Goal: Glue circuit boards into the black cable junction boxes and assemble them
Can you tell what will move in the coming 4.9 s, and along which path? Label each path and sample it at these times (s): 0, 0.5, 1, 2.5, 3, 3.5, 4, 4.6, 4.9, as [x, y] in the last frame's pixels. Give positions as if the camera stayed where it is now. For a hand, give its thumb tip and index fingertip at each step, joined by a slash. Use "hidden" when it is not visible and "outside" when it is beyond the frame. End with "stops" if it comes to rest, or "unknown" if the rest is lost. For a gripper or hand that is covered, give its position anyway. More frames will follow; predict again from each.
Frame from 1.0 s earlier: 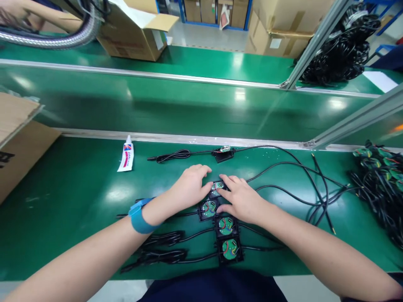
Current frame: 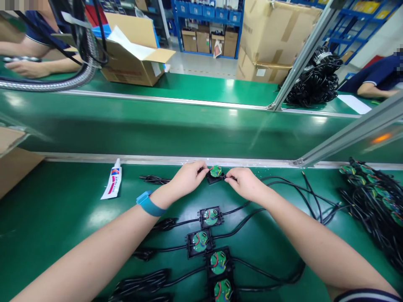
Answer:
black junction box with cables: [215, 174] [216, 175] [216, 177] [217, 177] [216, 177] [213, 181] stops
left hand: [208, 170]/[206, 173] [211, 171]/[206, 175] [212, 177]/[208, 173] [214, 179]/[210, 171] [213, 179]/[209, 173] [203, 178]/[199, 186] [205, 181]/[204, 183] [202, 181]/[203, 188] [197, 185]/[202, 183]
right hand: [226, 178]/[226, 181] [227, 176]/[225, 181] [228, 176]/[225, 182] [225, 177]/[222, 174] [218, 189]/[216, 180] [217, 189]/[216, 184] [217, 190]/[212, 177] [216, 189]/[209, 180] [216, 186]/[209, 179]

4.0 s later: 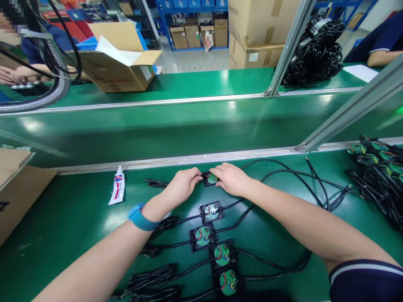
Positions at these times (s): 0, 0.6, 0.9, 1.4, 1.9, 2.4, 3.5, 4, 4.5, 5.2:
black junction box with cables: [211, 179] [210, 178] [209, 177] [209, 180] [203, 211] [200, 228] [179, 245] [180, 110] [164, 134] [139, 145]
black junction box with cables: [212, 211] [212, 211] [212, 211] [212, 211] [212, 211] [213, 218] [190, 239] [182, 114] [165, 137] [141, 147]
black junction box with cables: [202, 237] [202, 237] [202, 237] [202, 237] [202, 237] [202, 237] [192, 242] [184, 117] [167, 138] [144, 148]
left hand: [201, 177]/[201, 180] [199, 178]/[202, 185] [195, 182]/[201, 180] [198, 183]/[200, 182] [186, 208]/[187, 184] [190, 228]/[201, 202] [165, 236]/[170, 241] [159, 117]/[169, 119] [146, 137]/[149, 131] [123, 233]/[118, 217]
right hand: [216, 185]/[210, 173] [215, 184]/[207, 177] [214, 181]/[207, 175] [215, 182]/[208, 178] [214, 207]/[200, 183] [226, 220]/[214, 201] [204, 237]/[193, 221] [191, 121]/[184, 111] [191, 141]/[189, 128] [237, 186]/[234, 179]

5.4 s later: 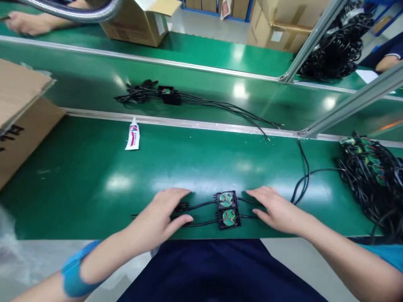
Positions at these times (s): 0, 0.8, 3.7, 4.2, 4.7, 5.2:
black junction box with cables: [226, 200] [225, 216] hidden hidden hidden hidden
empty black box shell: hidden hidden hidden hidden outside [197, 153]
left hand: [188, 209]/[189, 189] [198, 217]/[196, 222] outside unknown
right hand: [252, 204]/[244, 191] [287, 209]/[285, 214] outside unknown

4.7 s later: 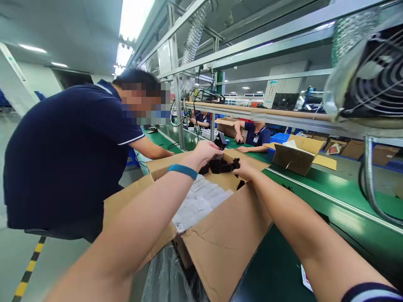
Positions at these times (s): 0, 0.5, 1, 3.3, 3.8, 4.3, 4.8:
empty black box shell: [234, 164] outside outside outside stops
empty black box shell: [220, 143] outside outside hidden hidden hidden hidden
left hand: [226, 152]/[221, 151] outside outside unknown
right hand: [233, 172]/[235, 169] outside unknown

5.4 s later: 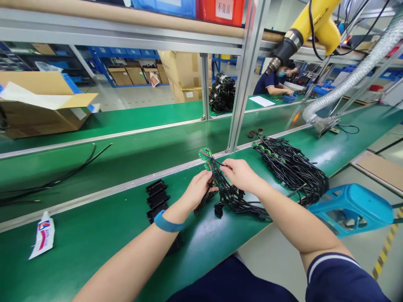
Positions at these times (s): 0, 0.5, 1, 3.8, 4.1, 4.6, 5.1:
green circuit board with black cables: [205, 155] [216, 154] [213, 160] [111, 282] [163, 231] [153, 226] [150, 203]
green circuit board with black cables: hidden hidden hidden [120, 286] [169, 243] [158, 232] [158, 218]
green circuit board with black cables: hidden hidden hidden outside [180, 252] [169, 249] [169, 249]
green circuit board with black cables: hidden hidden hidden outside [181, 266] [165, 266] [165, 266]
green circuit board with black cables: [212, 174] [218, 173] [216, 178] outside [186, 279] [172, 282] [172, 282]
left hand: [217, 172]/[218, 175] [221, 172]/[223, 175] [226, 179]/[223, 178] [71, 293]/[111, 246] [151, 285]/[156, 229] [142, 238]/[155, 223] [153, 217]/[154, 216]
right hand: [220, 168]/[222, 174] [222, 186]/[223, 184] [229, 192]/[233, 195] [245, 166]/[240, 165] [240, 178]/[235, 176] [150, 220]/[174, 216] [154, 211]/[158, 207]

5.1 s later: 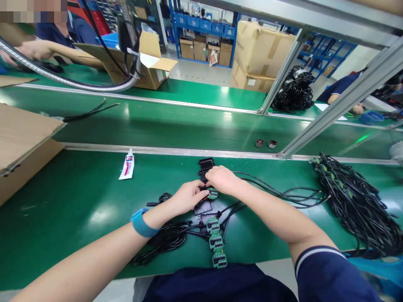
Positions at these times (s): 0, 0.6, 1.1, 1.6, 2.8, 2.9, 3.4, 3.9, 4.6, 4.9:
green circuit board with black cables: [210, 178] [206, 164] [209, 164] stops
green circuit board with black cables: [212, 194] [206, 175] [205, 174] [205, 182] [206, 176] stops
green circuit board with black cables: [213, 225] [213, 225] [213, 225] [213, 225] [212, 224] [212, 225] [210, 210] [193, 192] stops
left hand: [210, 191]/[206, 190] [191, 179]/[189, 175] [175, 197]/[176, 195] [169, 194]/[178, 190] [202, 231]/[200, 223] [200, 229]/[199, 229] [193, 214]/[190, 221] [183, 187]/[175, 195] [195, 241]/[188, 247] [192, 237]/[187, 243]
right hand: [206, 185]/[209, 183] [217, 164]/[220, 163] [258, 179]/[258, 180] [248, 171]/[250, 168] [212, 235]/[213, 222] [212, 234]/[213, 224] [221, 224]/[217, 206] [256, 171]/[256, 172] [214, 252]/[216, 245] [212, 244]/[214, 235]

